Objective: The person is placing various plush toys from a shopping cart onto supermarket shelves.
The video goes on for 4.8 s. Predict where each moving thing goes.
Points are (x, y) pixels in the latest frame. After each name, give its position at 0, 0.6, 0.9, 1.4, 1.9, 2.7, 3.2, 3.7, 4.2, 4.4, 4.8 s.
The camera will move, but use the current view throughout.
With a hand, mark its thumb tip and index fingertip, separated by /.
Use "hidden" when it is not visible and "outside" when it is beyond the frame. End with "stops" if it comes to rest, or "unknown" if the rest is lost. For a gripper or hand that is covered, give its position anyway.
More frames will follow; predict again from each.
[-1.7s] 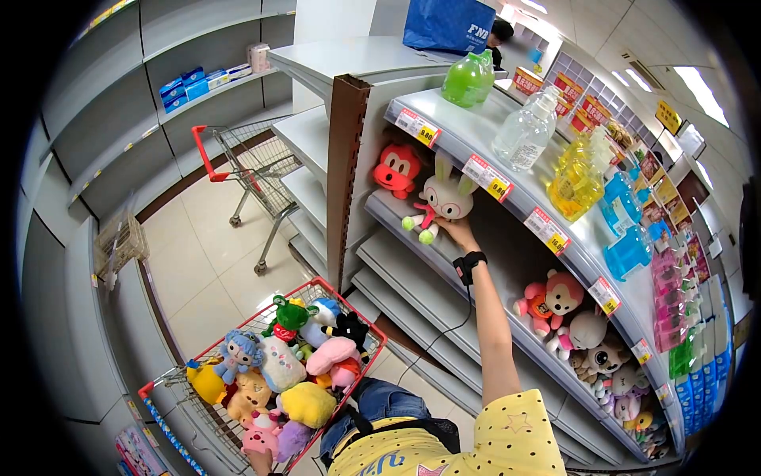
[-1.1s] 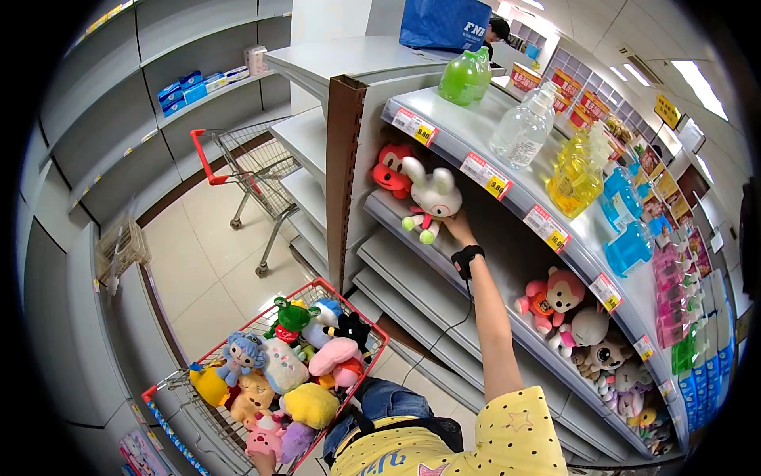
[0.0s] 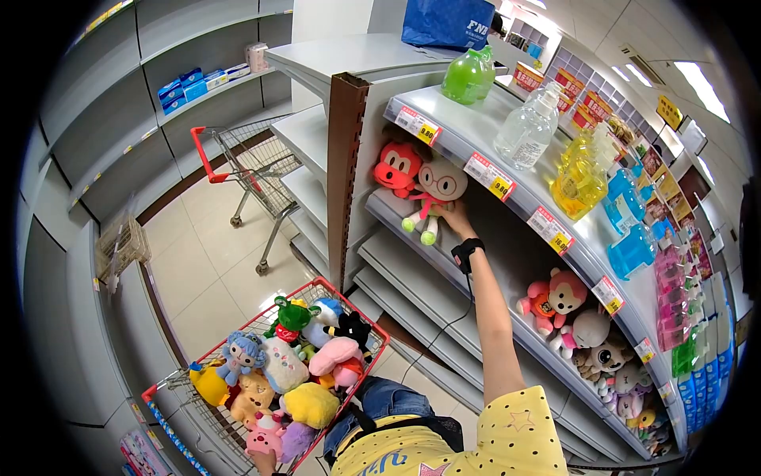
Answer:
green frog plush with crown and red heart: (291, 319) (291, 319) (291, 319) (291, 319) (291, 319) (285, 301) (311, 364) (417, 297) (482, 226) stops
right hand: (433, 204)/(441, 187) (433, 205)/(436, 189) (432, 205)/(438, 185) (453, 223)/(470, 208) (323, 327)/(325, 318) (296, 302)/(296, 284) (339, 355)/(338, 319) (404, 310)/(416, 290) (472, 236)/(483, 228) (472, 231)/(484, 225) (471, 240)/(478, 229)

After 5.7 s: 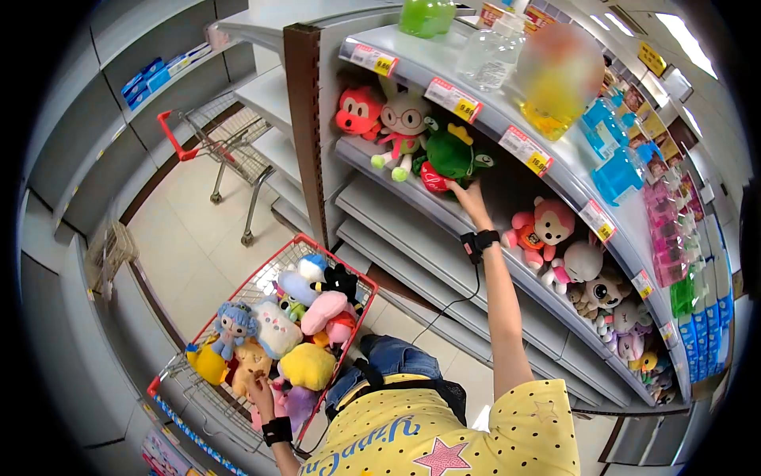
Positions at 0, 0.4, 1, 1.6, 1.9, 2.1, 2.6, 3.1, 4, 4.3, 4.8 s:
black plush with yellow-ringed ears: (340, 281) (340, 281) (340, 281) (328, 278) (327, 276) (318, 261) (287, 376) (327, 340) (500, 223) (498, 212) (501, 209)
left hand: (260, 373)/(261, 369) (263, 381)/(261, 376) (281, 437)/(279, 432) (277, 418)/(274, 412) (278, 425)/(275, 419) (270, 418)/(267, 412) (296, 395)/(258, 370) (321, 361)/(308, 341) (352, 321)/(347, 300) (338, 326)/(338, 311) (337, 329)/(338, 319)
right hand: (446, 179)/(465, 164) (422, 226)/(425, 214) (344, 281)/(335, 271) (331, 290)/(329, 277) (328, 281)/(325, 273) (321, 249)/(319, 242) (282, 333)/(270, 326) (346, 333)/(343, 316) (520, 225)/(533, 207) (514, 211)/(539, 194) (516, 212)/(537, 210)

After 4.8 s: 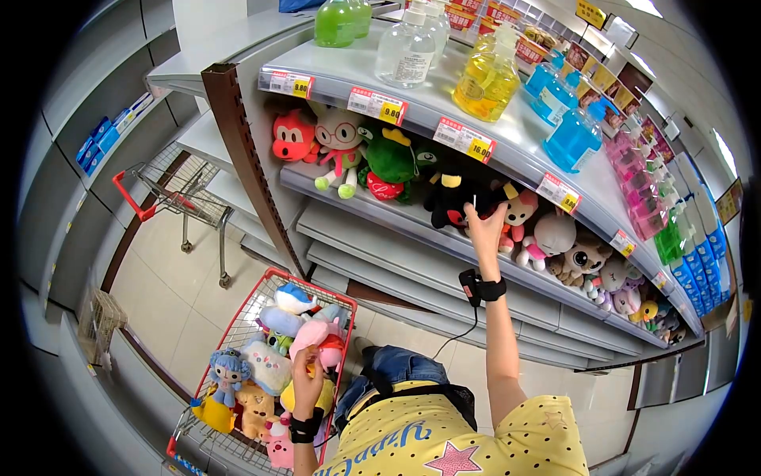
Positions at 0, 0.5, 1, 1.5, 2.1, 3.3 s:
left hand: (319, 357)/(317, 348) (314, 361)/(314, 353) (314, 364)/(314, 356) (312, 364)/(312, 355) (276, 427)/(266, 418) unknown
right hand: (468, 204)/(491, 197) (454, 188)/(485, 191) (452, 188)/(484, 194) (453, 204)/(485, 201) (335, 330)/(334, 316) unknown

